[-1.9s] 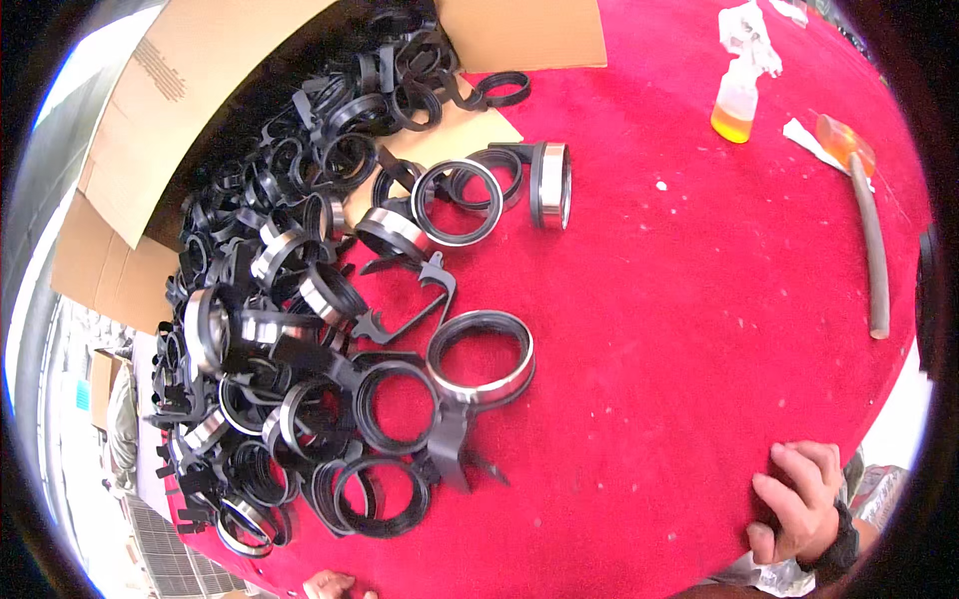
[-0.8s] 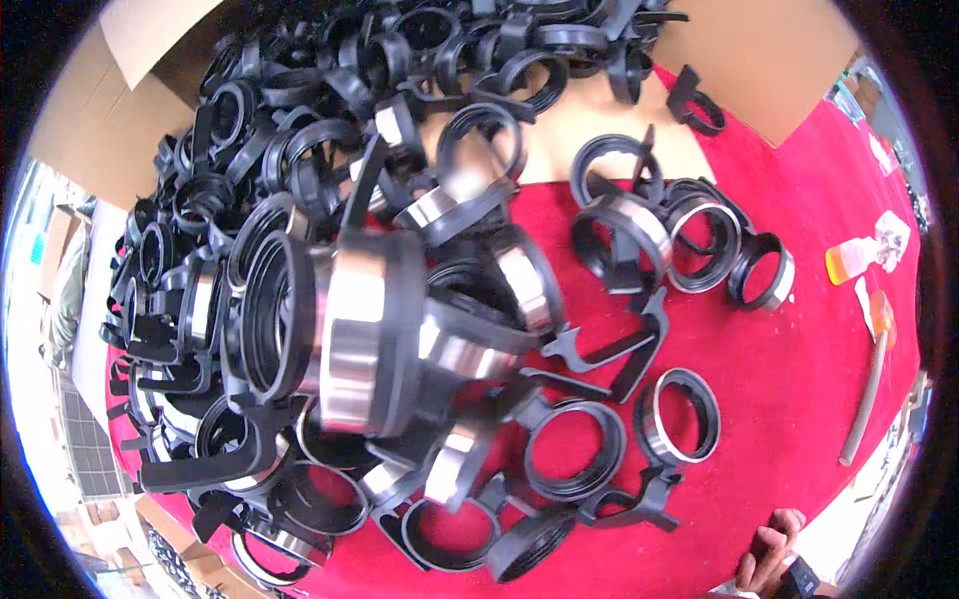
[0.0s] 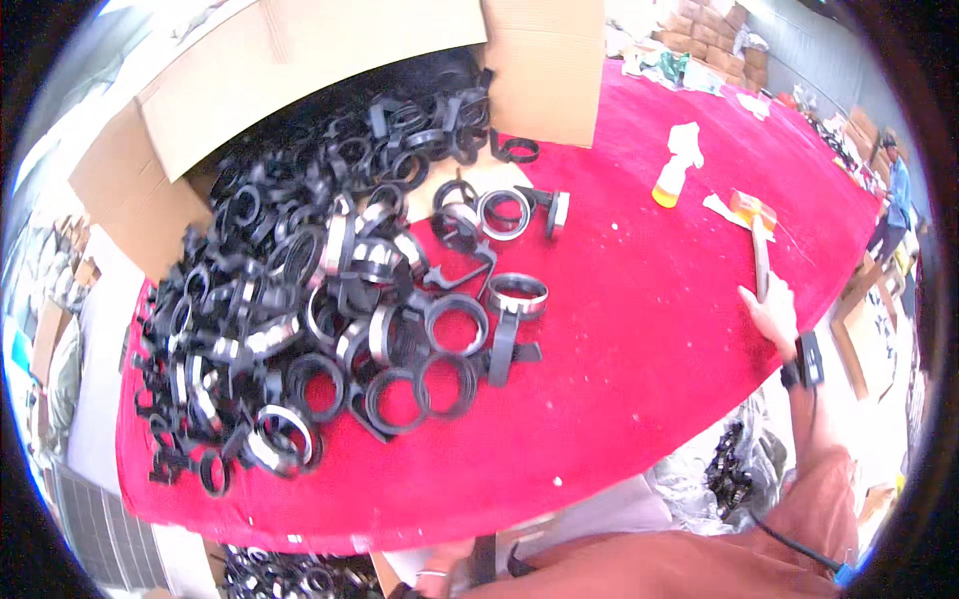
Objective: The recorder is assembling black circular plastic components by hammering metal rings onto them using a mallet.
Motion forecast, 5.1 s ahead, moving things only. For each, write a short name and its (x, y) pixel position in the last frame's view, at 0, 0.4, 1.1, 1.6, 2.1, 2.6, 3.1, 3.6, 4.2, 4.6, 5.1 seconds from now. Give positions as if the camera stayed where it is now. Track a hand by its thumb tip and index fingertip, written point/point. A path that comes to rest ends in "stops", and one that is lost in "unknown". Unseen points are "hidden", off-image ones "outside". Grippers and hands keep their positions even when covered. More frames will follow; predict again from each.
orange-headed mallet with wooden handle: (760, 247) (771, 225) (591, 367) (389, 482) (345, 506) (355, 508) (336, 493) (270, 460) (247, 451) (455, 255) (594, 275)
black plastic ring component with metal band: (216, 473) (216, 473) (216, 473) (203, 467) (207, 460) (165, 516) (146, 456) (142, 410) (134, 413) (197, 493) (314, 472)
left hand: (479, 525)/(469, 511) (428, 598)/(418, 593) (203, 471)/(189, 441) (219, 460)/(214, 432) (243, 479)/(223, 461) (198, 507)/(178, 501) (171, 450)/(171, 453) (168, 409)/(166, 412) (161, 420)/(165, 423) (232, 493)/(216, 474) (325, 485)/(326, 456)
right hand: (750, 291)/(772, 271) (766, 254)/(769, 258) (599, 518)/(608, 486) (439, 575)/(447, 544) (381, 548)/(408, 528) (377, 542)/(399, 534) (378, 505)/(394, 468) (309, 460)/(328, 432) (285, 469)/(312, 437) (415, 360)/(453, 369) (552, 313)/(584, 328)

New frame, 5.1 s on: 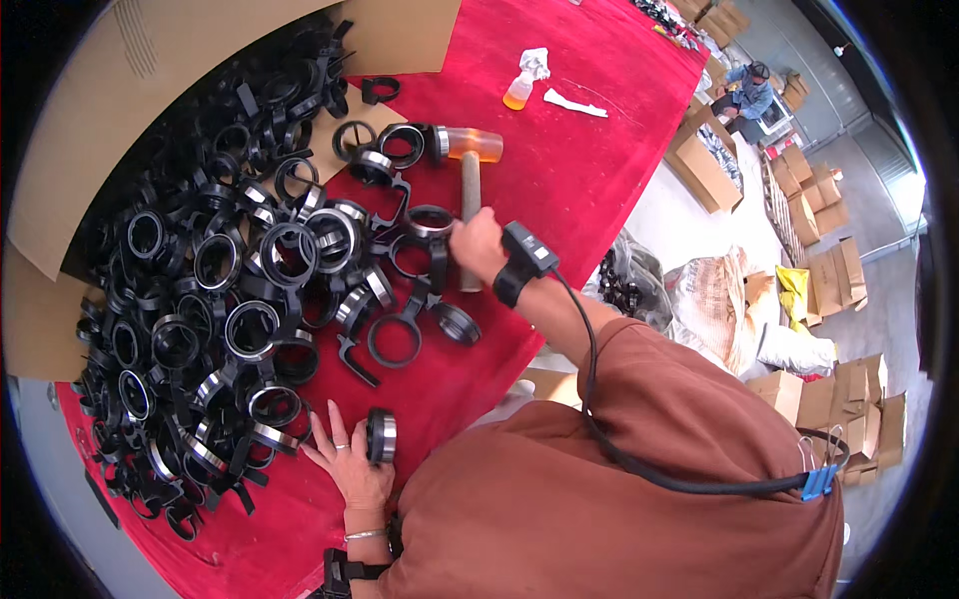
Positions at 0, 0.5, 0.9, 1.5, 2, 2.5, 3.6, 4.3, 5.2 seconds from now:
orange-headed mallet with wooden handle: (470, 180) (413, 163) (472, 115) (317, 280) (421, 415) (431, 382) (587, 343) (573, 347) (632, 387)
black plastic ring component with metal band: (381, 437) (335, 403) (341, 455) (358, 489) (385, 519) (340, 528) (149, 453) (349, 417) (361, 413)
black plastic ring component with metal band: (439, 144) (383, 127) (419, 82) (214, 137) (373, 450) (389, 432) hidden hidden hidden
left hand: (378, 447)/(363, 424) (351, 420)/(316, 397) (368, 474)/(335, 465) (393, 509)/(373, 505) (396, 537)/(408, 531) (353, 551)/(357, 528) (194, 431)/(178, 428) (369, 445)/(356, 454) (380, 441)/(368, 451)
right hand: (455, 221)/(481, 222) (386, 212)/(409, 215) (471, 179)/(492, 163) (364, 372)/(354, 323) (453, 444)/(456, 425) (451, 396)/(460, 394) (594, 371)/(596, 377) (573, 371)/(580, 364) (622, 405)/(635, 404)

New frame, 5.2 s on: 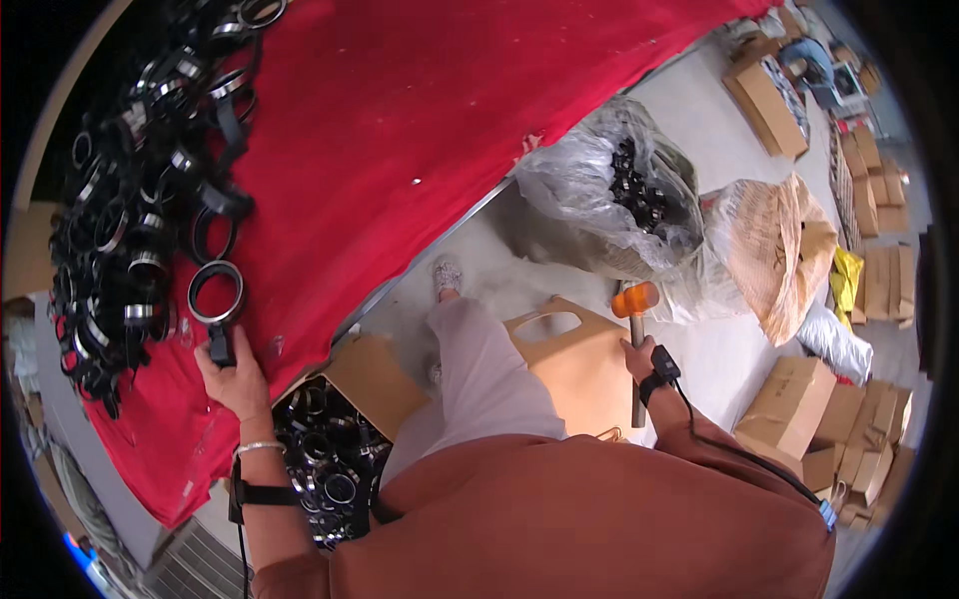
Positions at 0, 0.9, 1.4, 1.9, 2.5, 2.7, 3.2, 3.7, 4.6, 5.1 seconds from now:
orange-headed mallet with wooden handle: (637, 322) (481, 161) (434, 149) (317, 187) (313, 209) (321, 200) (325, 153) (327, 178) (344, 145) (409, 191)
black plastic ring component with metal band: (216, 295) (344, 288) (338, 278) (343, 265) (341, 268) (339, 277) (340, 275) (341, 272) stops
left hand: (232, 330)/(222, 340) (357, 308)/(375, 307) (342, 307)/(374, 300) (344, 291)/(371, 283) (344, 295)/(372, 290) (342, 304)/(366, 296) (336, 307)/(365, 297) (339, 302)/(362, 299) (332, 300)/(361, 296) (358, 290)/(368, 291)
right hand: (619, 343)/(638, 346) (517, 194)/(518, 171) (500, 157)/(451, 127) (404, 179)/(319, 156) (372, 183)/(306, 161) (383, 186)/(339, 166) (384, 149)/(339, 127) (390, 172)/(315, 145) (403, 154)/(341, 124) (458, 181)/(410, 165)

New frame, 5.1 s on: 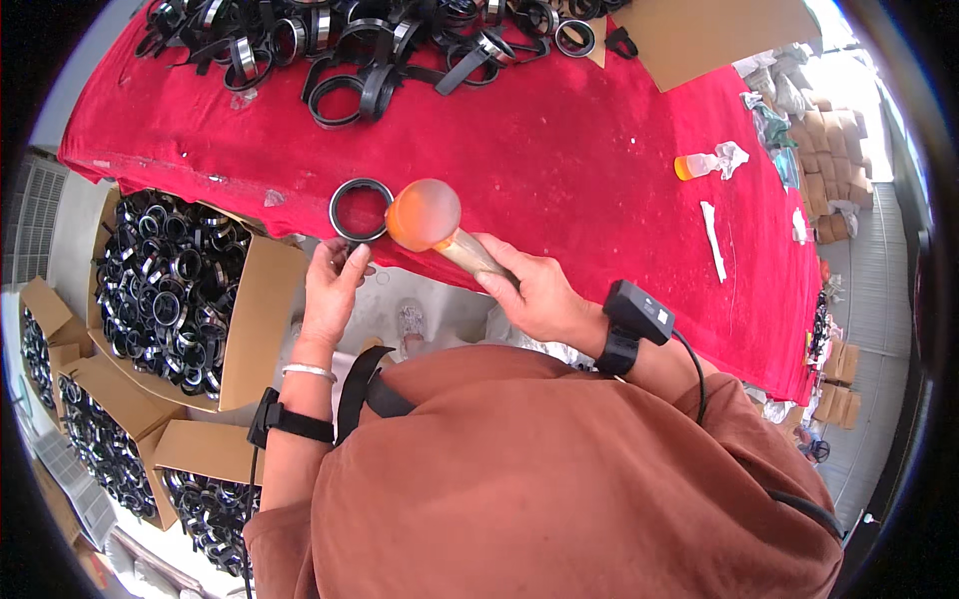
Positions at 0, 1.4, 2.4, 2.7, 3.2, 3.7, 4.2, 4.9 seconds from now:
orange-headed mallet with wooden handle: (457, 247) (381, 200) (468, 262) (483, 245) (403, 170) (505, 209) (509, 213) (500, 206)
black plastic ring component with metal band: (361, 211) (369, 224) (372, 211) (374, 220) (375, 221) (303, 251) hidden hidden
black plastic ring component with metal band: (337, 100) (337, 100) (337, 100) (337, 100) (337, 100) (337, 100) (337, 100) (334, 189)
left hand: (354, 242)/(356, 248) (358, 244)/(360, 261) (366, 240)/(369, 255) (369, 228)/(377, 248) (365, 231)/(374, 252) (293, 265)/(306, 278) (340, 69)/(310, 53) (330, 265)/(331, 255)
right hand: (484, 280)/(478, 236) (407, 238)/(386, 175) (501, 289)/(488, 241) (509, 281)/(498, 230) (434, 200)/(428, 156) (525, 238)/(518, 208) (527, 244)/(522, 210) (516, 246)/(515, 218)

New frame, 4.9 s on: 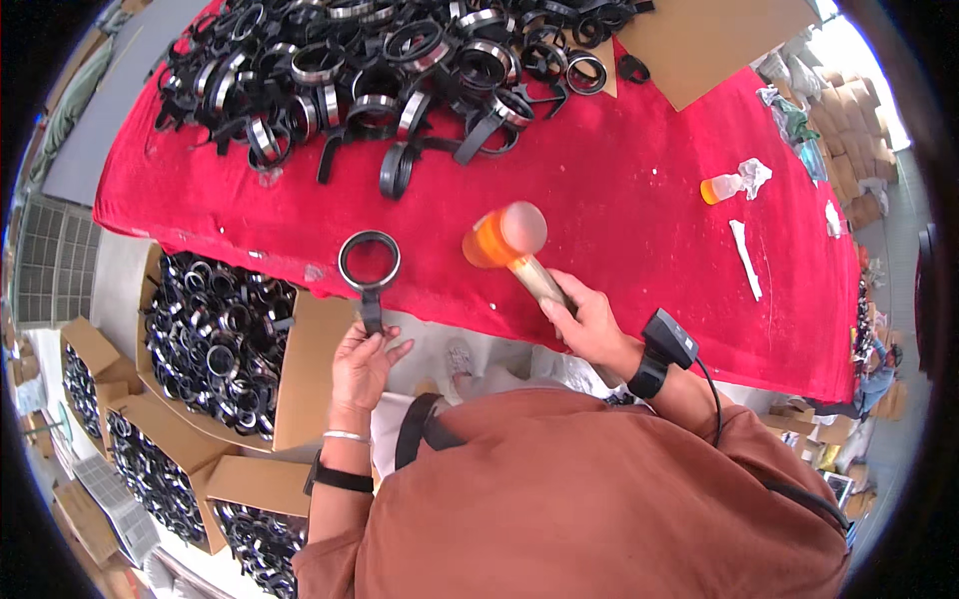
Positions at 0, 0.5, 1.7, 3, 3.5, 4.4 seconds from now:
orange-headed mallet with wooden handle: (526, 268) (492, 273) (375, 232) (428, 250) (389, 230) (492, 298)
black plastic ring component with metal band: (369, 262) (382, 279) (398, 278) (399, 282) (400, 284) (404, 274)
left hand: (373, 334)/(372, 324) (373, 297)/(387, 313) (379, 300)/(399, 309) (378, 304)/(396, 313) (377, 306)/(392, 315) (388, 304)/(395, 307)
right hand: (543, 306)/(542, 277) (509, 316)/(510, 286) (440, 281)/(417, 210) (468, 302)/(448, 229) (427, 275)/(411, 205) (514, 334)/(508, 285)

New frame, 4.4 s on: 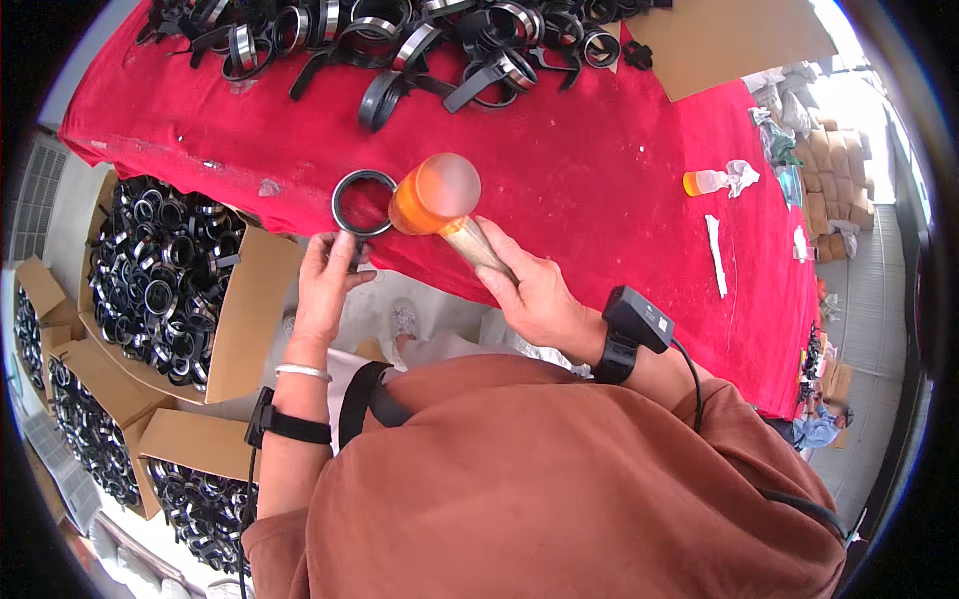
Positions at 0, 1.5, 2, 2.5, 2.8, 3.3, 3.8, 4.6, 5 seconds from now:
orange-headed mallet with wooden handle: (465, 234) (439, 257) (496, 244) (515, 247) (508, 252) (502, 253) (504, 245) (515, 242) (494, 229)
black plastic ring component: (382, 100) (382, 100) (382, 100) (382, 100) (422, 84) (393, 84) hidden hidden hidden
black plastic ring component with metal band: (515, 69) (515, 69) (515, 69) (515, 69) (515, 69) (515, 69) (515, 69) (363, 137) (351, 207)
left hand: (345, 231)/(350, 239) (355, 242)/(362, 249) (341, 264)/(348, 270) (259, 208)/(256, 204) (446, 90)/(433, 88) (388, 87)/(386, 82) outside (353, 176)/(323, 183) (331, 224)/(340, 248)
right hand: (484, 276)/(485, 222) (476, 288)/(457, 230) (517, 277)/(516, 227) (527, 284)/(530, 238) (520, 288)/(525, 242) (518, 291)/(521, 253) (522, 285)/(520, 254) (530, 277)/(527, 250) (515, 280)/(515, 231)

